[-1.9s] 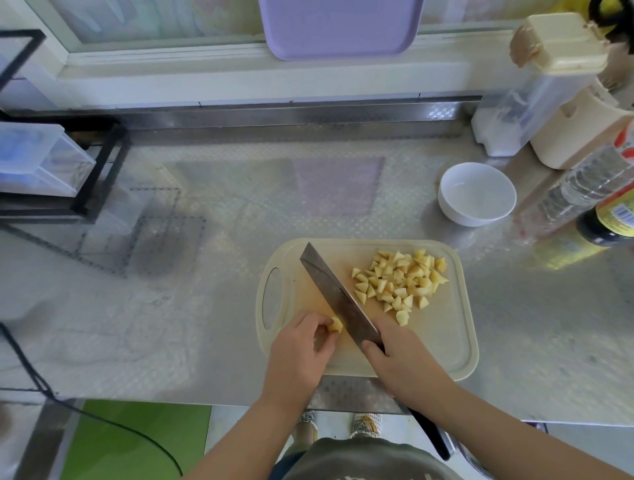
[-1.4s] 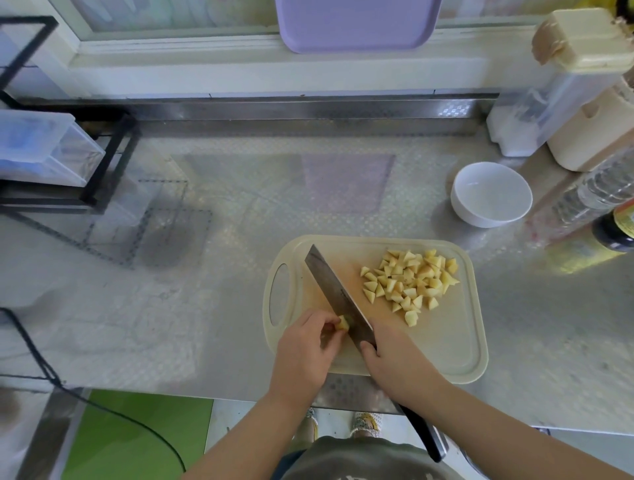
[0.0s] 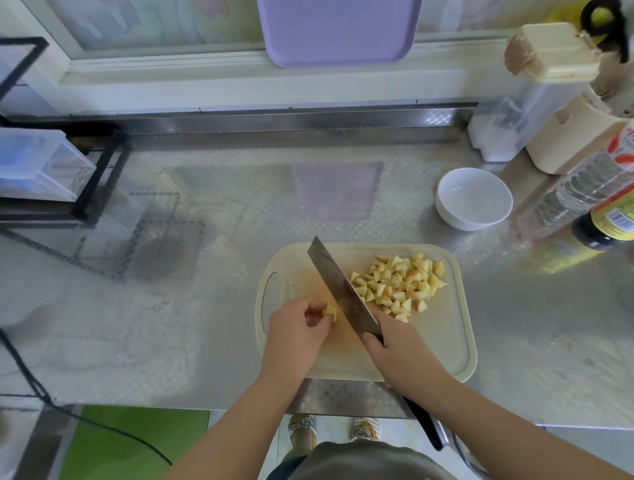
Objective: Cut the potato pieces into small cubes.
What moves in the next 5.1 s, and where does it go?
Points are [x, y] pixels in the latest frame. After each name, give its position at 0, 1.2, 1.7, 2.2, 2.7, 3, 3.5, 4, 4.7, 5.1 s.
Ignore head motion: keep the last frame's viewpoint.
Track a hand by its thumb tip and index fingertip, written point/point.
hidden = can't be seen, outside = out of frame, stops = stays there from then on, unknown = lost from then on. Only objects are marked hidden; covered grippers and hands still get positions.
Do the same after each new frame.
cleaver with black handle: [361, 317] [348, 321] [345, 318] [364, 314] [346, 317] [341, 318] [356, 307] [347, 316] [365, 304] [377, 310]
small potato piece: [329, 313] [328, 318] [329, 318] [329, 314] [329, 315] [328, 315] [332, 313] [332, 315] [354, 307] hidden
left hand: [332, 313]/[329, 307] [329, 319]/[323, 324] [330, 320]/[324, 325] [327, 313]/[321, 307] [331, 317]/[327, 316] [330, 319]/[327, 318] [332, 315]/[328, 312] [331, 318]/[330, 319] [346, 312]/[343, 309] [352, 302]/[353, 300]
right hand: [366, 332]/[362, 329] [357, 337]/[361, 343] [355, 331]/[359, 335] [374, 328]/[376, 337] [360, 332]/[364, 338] [358, 334]/[357, 335] [366, 325]/[368, 330] [360, 334]/[360, 335] [373, 319]/[373, 326] [386, 324]/[387, 333]

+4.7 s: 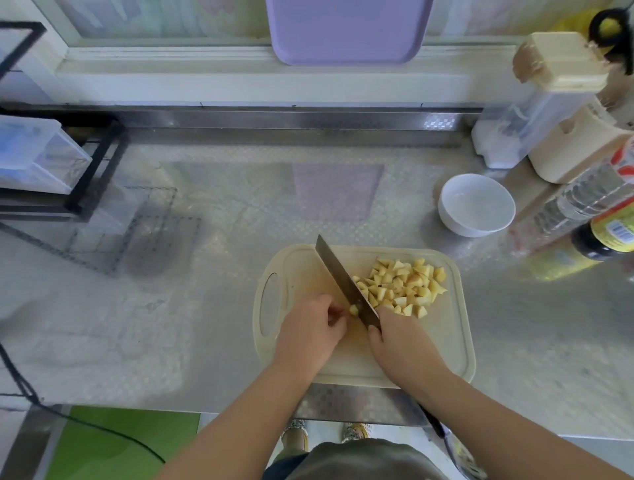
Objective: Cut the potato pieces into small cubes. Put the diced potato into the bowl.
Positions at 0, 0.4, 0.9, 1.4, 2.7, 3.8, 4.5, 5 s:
cleaver with black handle: [365, 308] [377, 315] [422, 310] [451, 308] [497, 249] [481, 247] [447, 313] [443, 278]
pile of diced potato: [401, 286] [401, 286] [401, 286] [401, 286] [401, 286] [401, 286] [380, 294] [412, 264]
left hand: [346, 316]/[343, 313] [352, 306]/[353, 304] [408, 305]/[415, 280] [387, 310]/[389, 307] [380, 225]/[382, 217] [350, 216]/[340, 205] [434, 283]/[423, 258] [413, 230]/[414, 207]
right hand: [372, 323]/[373, 331] [386, 329]/[386, 338] [439, 310]/[433, 303] [490, 312]/[477, 300] [509, 285]/[507, 283] [486, 269]/[484, 286] [445, 335]/[440, 346] [440, 299]/[442, 317]

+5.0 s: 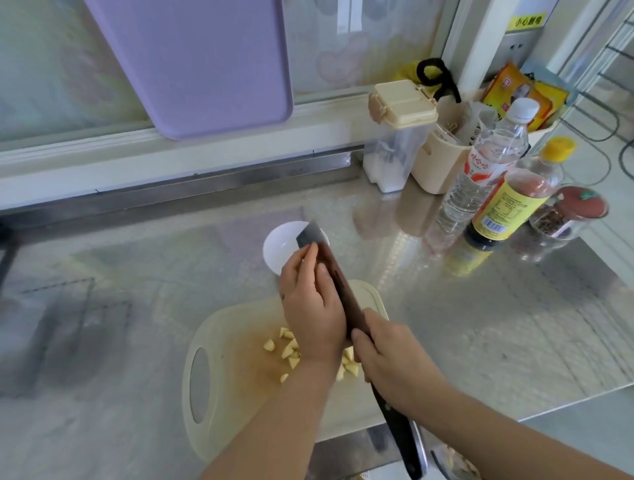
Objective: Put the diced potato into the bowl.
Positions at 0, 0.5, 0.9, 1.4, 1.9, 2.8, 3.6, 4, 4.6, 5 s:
cleaver with black handle: [352, 310] [332, 253] [366, 260] [362, 347] [358, 341] [328, 248] [330, 244] [386, 312] [355, 355] [337, 350]
pile of diced potato: [327, 302] [315, 335] [315, 335] [332, 328] [330, 327] [298, 252] [298, 252] [298, 252] [325, 355] [318, 340]
left hand: [317, 270]/[315, 249] [270, 221]/[288, 219] [287, 250]/[295, 243] [340, 324]/[325, 304] [333, 314]/[328, 289] [278, 216]/[285, 204] [306, 277]/[304, 256] [309, 317]/[302, 298] [337, 336]/[325, 314] [315, 326]/[309, 301]
right hand: [355, 331]/[359, 348] [346, 262]/[348, 276] [378, 274]/[377, 287] [372, 371]/[373, 383] [365, 374]/[369, 391] [343, 257]/[349, 269] [343, 253]/[344, 265] [399, 327]/[398, 344] [362, 379]/[363, 390] [347, 382]/[343, 397]

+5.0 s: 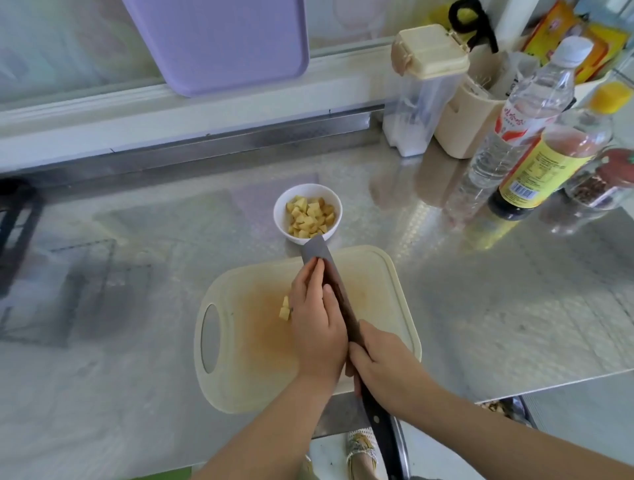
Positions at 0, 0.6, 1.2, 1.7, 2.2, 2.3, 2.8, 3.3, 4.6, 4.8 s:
cleaver with black handle: [346, 312] [334, 209] [337, 193] [366, 226] [363, 316] [352, 321] [325, 287] [332, 207] [376, 276] [379, 293]
pile of diced potato: [327, 302] [314, 213] [310, 215] [310, 215] [326, 301] [328, 309] [308, 278] [320, 219] [309, 214] [309, 214]
left hand: [324, 288]/[319, 264] [290, 181]/[304, 174] [310, 224]/[310, 205] [298, 274]/[301, 255] [343, 302]/[311, 278] [331, 295]/[307, 273] [297, 262]/[276, 241] [292, 180]/[285, 166] [299, 280]/[305, 268] [316, 315]/[320, 299]
right hand: [354, 344]/[350, 357] [345, 225]/[342, 235] [350, 208]/[350, 220] [383, 248]/[385, 260] [375, 325]/[387, 341] [359, 332]/[367, 345] [338, 307]/[346, 328] [345, 213]/[347, 230] [396, 286]/[414, 301] [395, 299]/[407, 316]

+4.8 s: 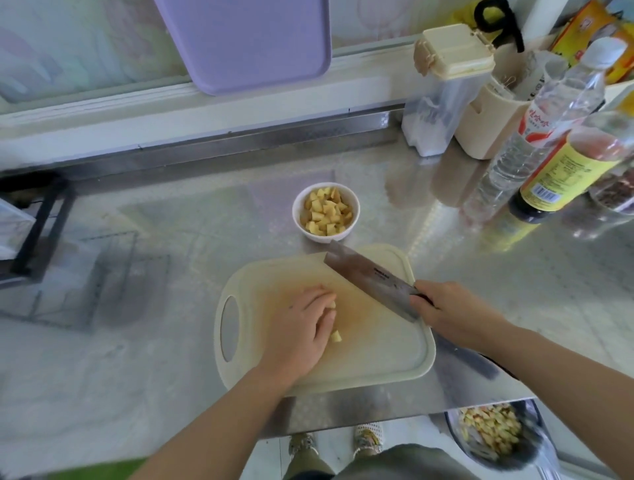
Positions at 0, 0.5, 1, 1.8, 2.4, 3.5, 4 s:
cleaver with black handle: [394, 292] [360, 330] [340, 270] [348, 192] [365, 235] [338, 310] [348, 303]
left hand: [332, 311]/[335, 295] [333, 303]/[318, 279] [314, 249]/[299, 221] [331, 234]/[337, 205] [301, 221]/[308, 227] [278, 273]/[290, 273] [353, 288]/[356, 276]
right hand: [410, 298]/[422, 315] [372, 347]/[375, 365] [346, 287]/[349, 303] [363, 207]/[366, 220] [399, 248]/[385, 245] [360, 221]/[344, 213] [374, 310]/[368, 297]

